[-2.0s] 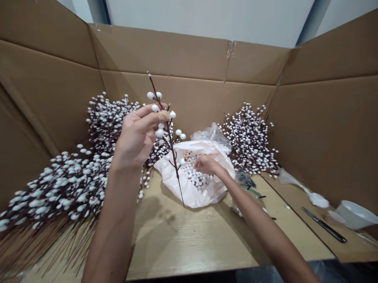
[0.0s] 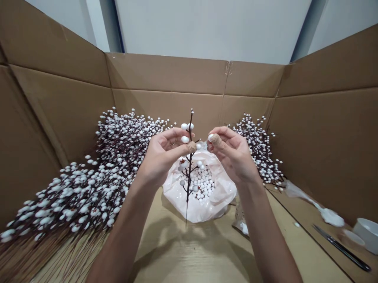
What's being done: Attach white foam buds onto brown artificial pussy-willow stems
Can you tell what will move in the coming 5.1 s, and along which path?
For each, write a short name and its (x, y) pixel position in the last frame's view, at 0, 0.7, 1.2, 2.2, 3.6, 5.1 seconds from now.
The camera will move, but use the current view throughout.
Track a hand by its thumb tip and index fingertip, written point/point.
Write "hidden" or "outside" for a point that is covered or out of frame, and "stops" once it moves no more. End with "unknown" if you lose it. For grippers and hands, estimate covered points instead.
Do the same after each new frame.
white foam bud: (211, 138) (209, 141) (207, 140) (205, 139) (201, 142) (201, 142)
left hand: (197, 146)/(192, 137) (203, 150)/(190, 133) (204, 147)/(185, 129) (200, 145)/(179, 127) (200, 145)/(178, 128) (201, 148)/(189, 134)
right hand: (211, 137)/(211, 135) (212, 138)/(219, 142) (208, 138)/(213, 141) (206, 136)/(212, 140) (202, 138)/(208, 143) (202, 138)/(207, 142)

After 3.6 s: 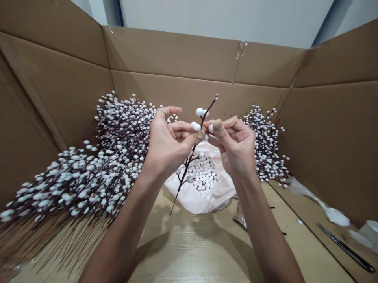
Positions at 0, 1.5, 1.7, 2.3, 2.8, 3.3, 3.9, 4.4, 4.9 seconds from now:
brown stem with white buds: (192, 154) (196, 154) (201, 158) (203, 161) (203, 163) (198, 168) (179, 158) (164, 172) (157, 176)
white foam bud: (211, 128) (210, 130) hidden hidden hidden hidden (193, 133) (182, 134) (176, 136)
left hand: (208, 132)/(183, 111) (209, 136)/(195, 120) (200, 125)/(192, 114) (194, 118)/(191, 117) (187, 113)/(191, 113) (204, 122)/(200, 118) (193, 114)/(193, 115) (189, 115)/(193, 119) (190, 119)/(194, 123)
right hand: (213, 123)/(218, 131) (211, 124)/(217, 130) (210, 125)/(217, 131) (216, 124)/(222, 130) (211, 125)/(218, 132) (205, 130)/(211, 134) (220, 122)/(211, 130) (193, 175)/(190, 175) (193, 160)/(187, 160)

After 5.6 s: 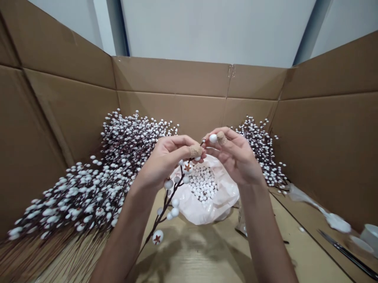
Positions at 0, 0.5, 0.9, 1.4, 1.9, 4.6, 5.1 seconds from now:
brown stem with white buds: (172, 193) (177, 196) (177, 197) (176, 198) (178, 201) hidden hidden
white foam bud: (187, 167) (192, 172) (193, 173) (195, 169) (197, 170) hidden hidden
white foam bud: (213, 138) (214, 141) (212, 144) (206, 144) (205, 143) hidden hidden
left hand: (201, 149)/(202, 157) (205, 153)/(207, 160) (206, 155)/(210, 159) (205, 150)/(209, 153) (206, 150)/(210, 150) unknown
right hand: (218, 136)/(216, 136) (218, 138)/(216, 141) (214, 141)/(212, 143) (210, 141)/(205, 142) (207, 140)/(204, 142) outside outside

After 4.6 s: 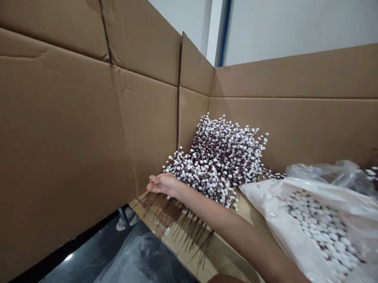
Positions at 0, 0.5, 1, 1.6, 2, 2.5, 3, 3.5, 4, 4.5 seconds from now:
right hand: (151, 180)/(152, 181) (156, 176)/(159, 185) (302, 212)/(295, 221) outside outside outside outside outside outside outside

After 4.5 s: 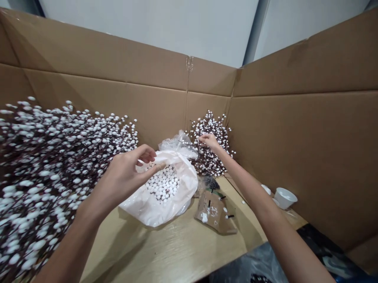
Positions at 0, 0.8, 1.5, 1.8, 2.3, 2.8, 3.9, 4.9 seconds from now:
brown stem with white buds: (198, 145) (179, 129) (151, 171) (152, 172) (153, 172) (150, 170) (155, 172) (152, 172)
left hand: (164, 165)/(157, 163) (177, 179)/(180, 175) (159, 208)/(159, 211) (160, 209)/(160, 213) (161, 210)/(161, 213) (160, 209)/(161, 214) (162, 212)/(162, 211) (160, 211)/(160, 214)
right hand: (198, 138)/(198, 142) (177, 123)/(181, 128) (165, 170)/(173, 175) (167, 176)/(171, 186) (163, 180)/(165, 192) (169, 176)/(165, 179) (169, 176)/(164, 180) (155, 190)/(156, 188)

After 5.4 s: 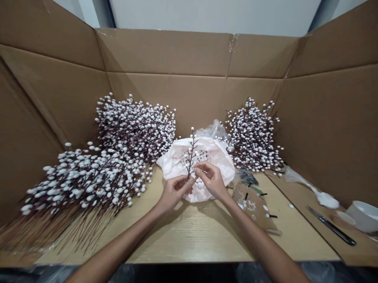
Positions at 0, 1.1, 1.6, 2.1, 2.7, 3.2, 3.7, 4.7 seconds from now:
brown stem with white buds: (190, 165) (190, 161) (181, 158) (183, 152) (189, 155) (193, 158) (216, 145) (233, 153)
left hand: (195, 181)/(193, 189) (198, 179)/(192, 190) (192, 178)/(189, 188) (193, 176)/(191, 184) (195, 179)/(192, 185) (203, 183)/(198, 179) (223, 178)/(217, 177) (230, 196)/(230, 195)
right hand: (194, 169)/(194, 169) (193, 172)/(193, 177) (209, 160)/(206, 164) (210, 161)/(208, 157) (204, 166)/(201, 164) (352, 182)/(355, 187) (356, 182)/(353, 187) (247, 188)/(233, 192)

